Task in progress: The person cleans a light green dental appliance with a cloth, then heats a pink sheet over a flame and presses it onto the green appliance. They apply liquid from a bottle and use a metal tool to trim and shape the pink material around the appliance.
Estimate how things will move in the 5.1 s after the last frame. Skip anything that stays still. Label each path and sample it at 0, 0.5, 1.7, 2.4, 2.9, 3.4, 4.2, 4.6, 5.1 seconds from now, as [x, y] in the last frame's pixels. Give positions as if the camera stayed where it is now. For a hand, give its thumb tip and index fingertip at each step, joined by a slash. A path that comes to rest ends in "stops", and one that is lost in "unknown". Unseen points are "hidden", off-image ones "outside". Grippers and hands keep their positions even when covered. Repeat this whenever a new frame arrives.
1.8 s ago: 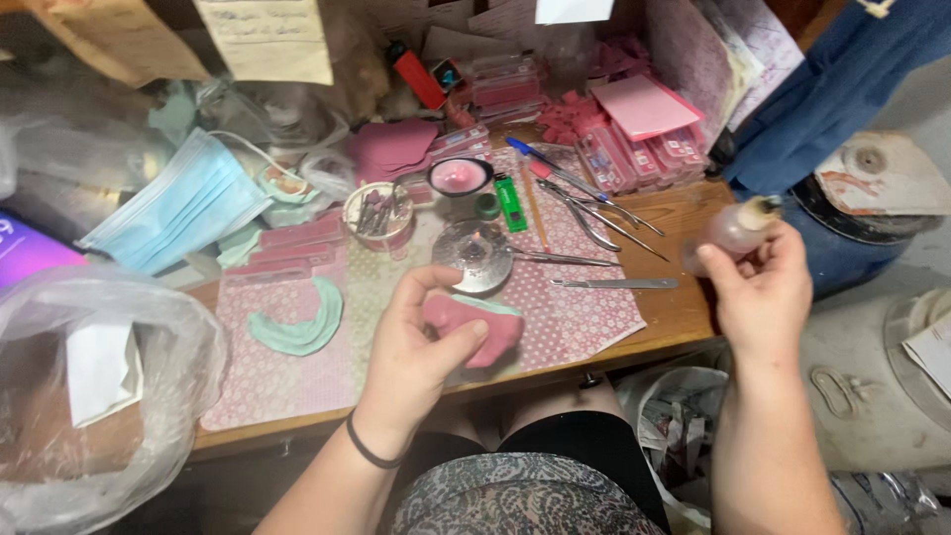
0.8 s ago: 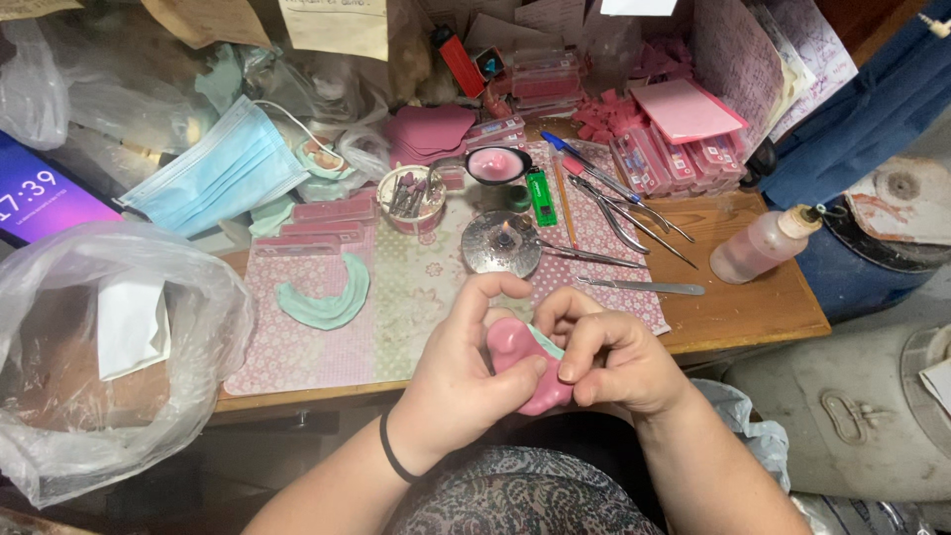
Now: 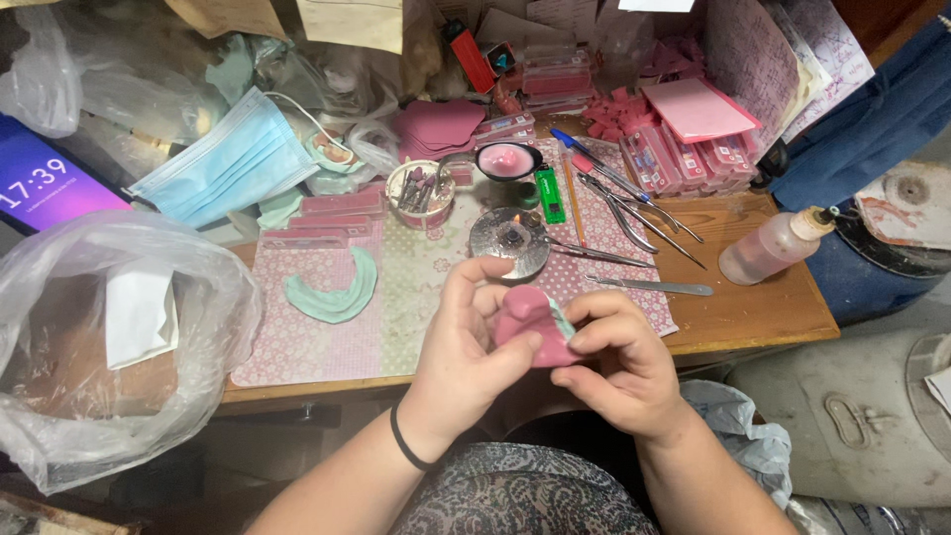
green dental model covered with pink wax: [535, 327] [551, 335] [479, 295] [469, 287] [468, 290] [465, 295] [480, 319] [495, 336] [492, 330]
flat-handled metal scalpel: [652, 285] [652, 285] [642, 302] [585, 339] [566, 353] [567, 356] [590, 371] [623, 377] [783, 284]
left hand: [538, 341]/[508, 270] [543, 357]/[537, 285] [477, 297]/[458, 247] [473, 283]/[447, 237] [472, 285]/[449, 240] [468, 289]/[447, 251] [476, 308]/[458, 268] [492, 334]/[491, 270] [497, 340]/[472, 315]
right hand: [554, 375]/[572, 341] [559, 350]/[569, 313] [671, 316]/[656, 310] [564, 333]/[569, 294] [518, 349]/[548, 344] [516, 350]/[542, 348] [540, 369]/[567, 363] [564, 376]/[590, 372] [744, 252]/[808, 261]

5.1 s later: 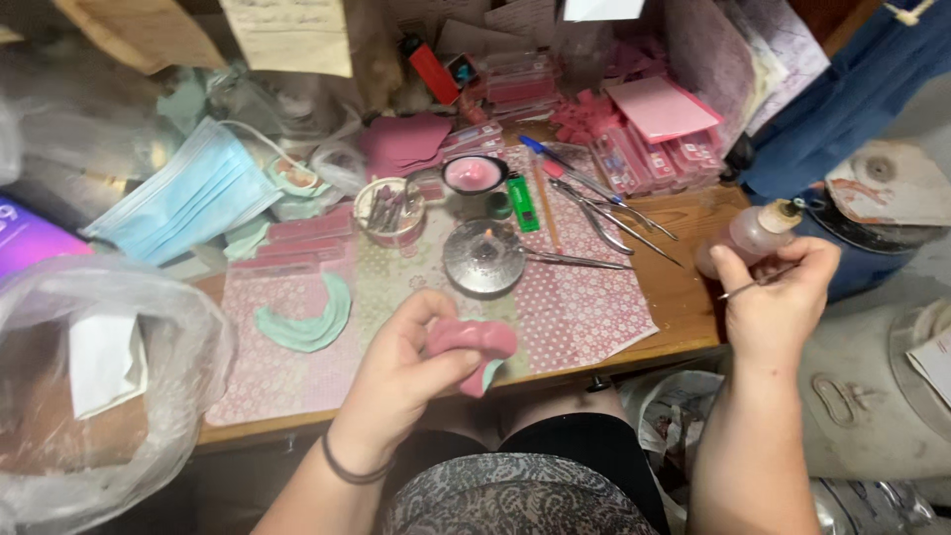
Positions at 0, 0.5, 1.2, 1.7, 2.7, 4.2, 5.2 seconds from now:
green dental model covered with pink wax: [474, 348] [492, 321] [493, 322] [507, 340] [495, 334] [499, 351] [502, 367]
plastic squeeze bottle with nozzle: [747, 238] [572, 338] [581, 332] [746, 234] stops
flat-handled metal scalpel: [762, 279] [616, 374] [626, 371] [763, 272] [574, 387] [605, 380] [611, 355]
left hand: [479, 358]/[453, 334] [491, 336]/[465, 280] [502, 350]/[463, 278] [515, 345]/[508, 323] [503, 333]/[495, 318] [512, 350]/[508, 329] [527, 382]/[523, 345]
right hand: [722, 249]/[785, 255] [553, 370]/[611, 353] [563, 356]/[627, 354] [719, 250]/[777, 250] [518, 362]/[543, 361] [550, 373]/[569, 375] [552, 354]/[562, 331]

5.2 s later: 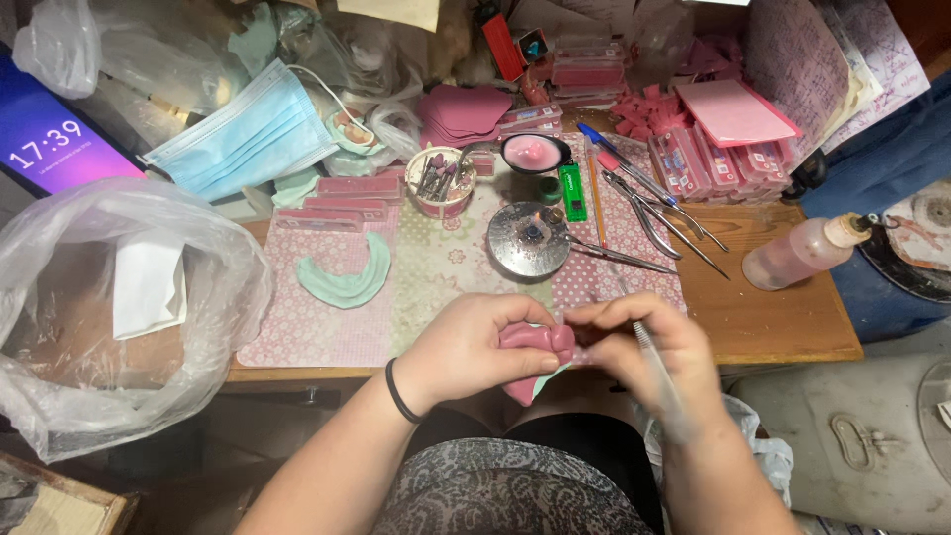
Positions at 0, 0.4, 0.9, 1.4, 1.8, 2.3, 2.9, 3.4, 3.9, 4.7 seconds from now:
green dental model covered with pink wax: [535, 354] [533, 354] [541, 367] [554, 370] [592, 375] [613, 374] [623, 365] [596, 364] [583, 368] [542, 323]
flat-handled metal scalpel: [649, 357] [632, 368] [651, 389] [876, 453] [715, 417] [683, 408] [669, 392] [642, 368] [663, 383] [829, 322]
small pink wax scrap: hidden hidden [581, 350] [828, 409] hidden hidden hidden hidden hidden hidden
left hand: [560, 372]/[558, 335] [561, 358]/[552, 333] [561, 385]/[567, 348] [571, 389]/[575, 353] [602, 400]/[589, 344] [624, 377]/[609, 353] [621, 374]/[604, 366] [604, 370]/[603, 337] [587, 376]/[587, 349] [540, 340]/[555, 305]
right hand: [588, 347]/[601, 325] [565, 342]/[622, 347] [589, 347]/[642, 369] [843, 407]/[883, 438] [636, 425]/[700, 400] [630, 386]/[674, 377] [619, 369]/[659, 358] [587, 363]/[636, 342] [592, 378]/[652, 362] [802, 284]/[870, 305]

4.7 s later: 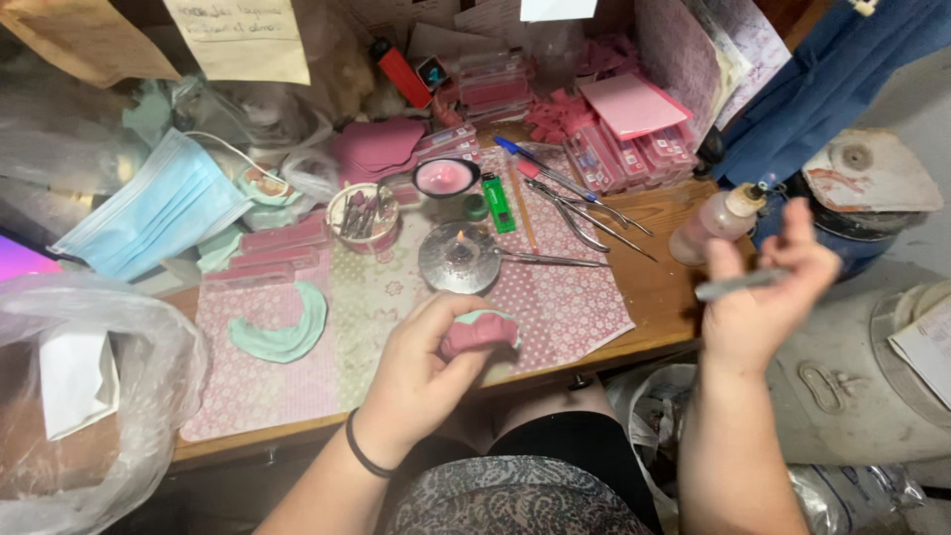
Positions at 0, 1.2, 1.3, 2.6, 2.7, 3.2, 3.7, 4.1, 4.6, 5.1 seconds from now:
green dental model covered with pink wax: [480, 333] [454, 308] [452, 309] [480, 330] [477, 331] [478, 333] [476, 334] [479, 339] stops
plastic squeeze bottle with nozzle: [715, 226] [533, 331] [553, 321] [712, 221] stops
flat-handled metal scalpel: [747, 281] [587, 369] [603, 362] [652, 346] [608, 333] [580, 369] [582, 370] [583, 365] [575, 372] [600, 358]
left hand: [481, 350]/[489, 313] [457, 319]/[452, 293] [466, 313]/[451, 293] [481, 337]/[477, 304] [466, 335]/[482, 310] [466, 336]/[485, 305] [475, 330]/[486, 305] [473, 334]/[486, 314] [476, 335]/[477, 313] [490, 340]/[485, 311]
right hand: [718, 249]/[777, 259] [530, 365]/[587, 351] [547, 356]/[601, 344] [628, 322]/[618, 305] [575, 337]/[574, 315] [536, 369]/[561, 361] [538, 370]/[560, 364] [534, 368]/[563, 363] [536, 365]/[553, 362] [561, 353]/[583, 348]

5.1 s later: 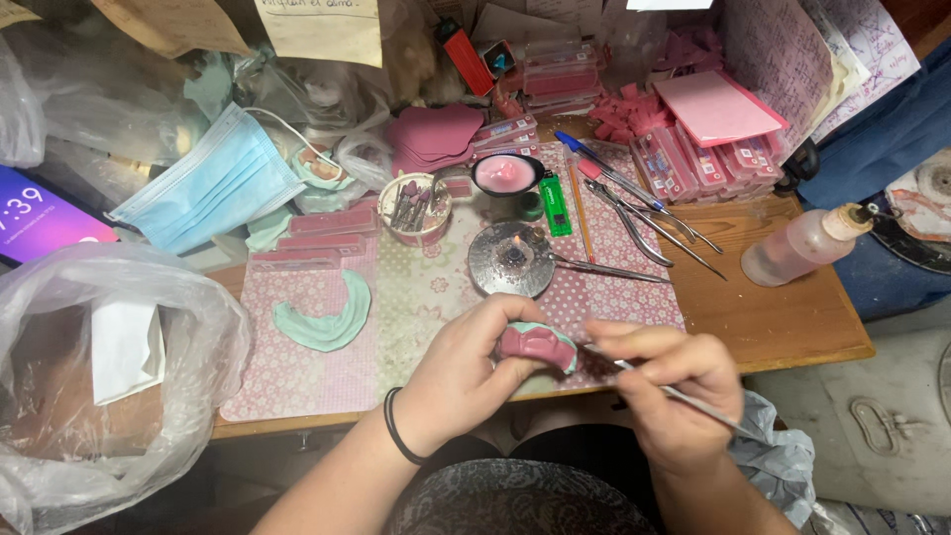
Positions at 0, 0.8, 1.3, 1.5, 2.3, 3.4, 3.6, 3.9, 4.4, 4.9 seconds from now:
green dental model covered with pink wax: [536, 346] [532, 348] [528, 343] [533, 341] [536, 350] [543, 352] [553, 366] [569, 384] [552, 351] [516, 375]
flat-handled metal scalpel: [669, 392] [648, 398] [653, 415] [670, 402] [614, 372] [691, 424] [660, 410] [639, 401] [673, 400] [698, 400]
left hand: [542, 354]/[539, 322] [535, 349]/[534, 330] [536, 354]/[524, 318] [536, 355]/[527, 322] [547, 352]/[540, 333] [549, 366]/[541, 330] [570, 384]/[545, 344] [569, 382]/[559, 365] [558, 369]/[556, 325] [536, 373]/[541, 331]
right hand: [624, 381]/[649, 379] [595, 389]/[620, 386] [606, 401]/[629, 400] [630, 389]/[647, 389] [570, 345]/[604, 369] [617, 416]/[670, 405] [589, 378]/[642, 391] [607, 367]/[632, 375] [635, 342]/[638, 346] [622, 394]/[612, 374]

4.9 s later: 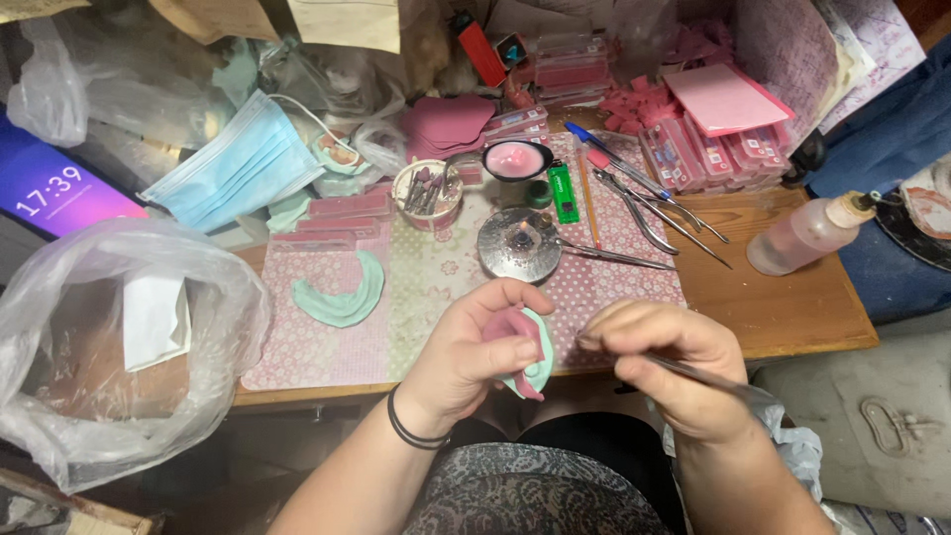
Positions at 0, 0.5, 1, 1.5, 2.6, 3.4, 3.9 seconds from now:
green dental model covered with pink wax: [522, 352] [524, 369] [531, 379] [529, 365] [522, 328] [523, 305] [517, 299]
plastic squeeze bottle with nozzle: [805, 235] [805, 235] [805, 235] [805, 235] [805, 235] [596, 343] [577, 349]
flat-handled metal scalpel: [695, 374] [665, 350] [667, 352] [673, 352] [910, 352] [649, 374] [634, 380]
left hand: [540, 349]/[546, 312] [545, 380]/[554, 316] [556, 394]/[558, 318] [567, 383]/[548, 311] [530, 338]/[524, 306] [532, 305]/[518, 292] [525, 299]/[507, 285]
right hand: [622, 369]/[613, 350] [597, 397]/[619, 380] [599, 400]/[619, 387] [593, 386]/[615, 383] [944, 292]/[950, 290] [575, 381]/[638, 362] [562, 382]/[629, 373]

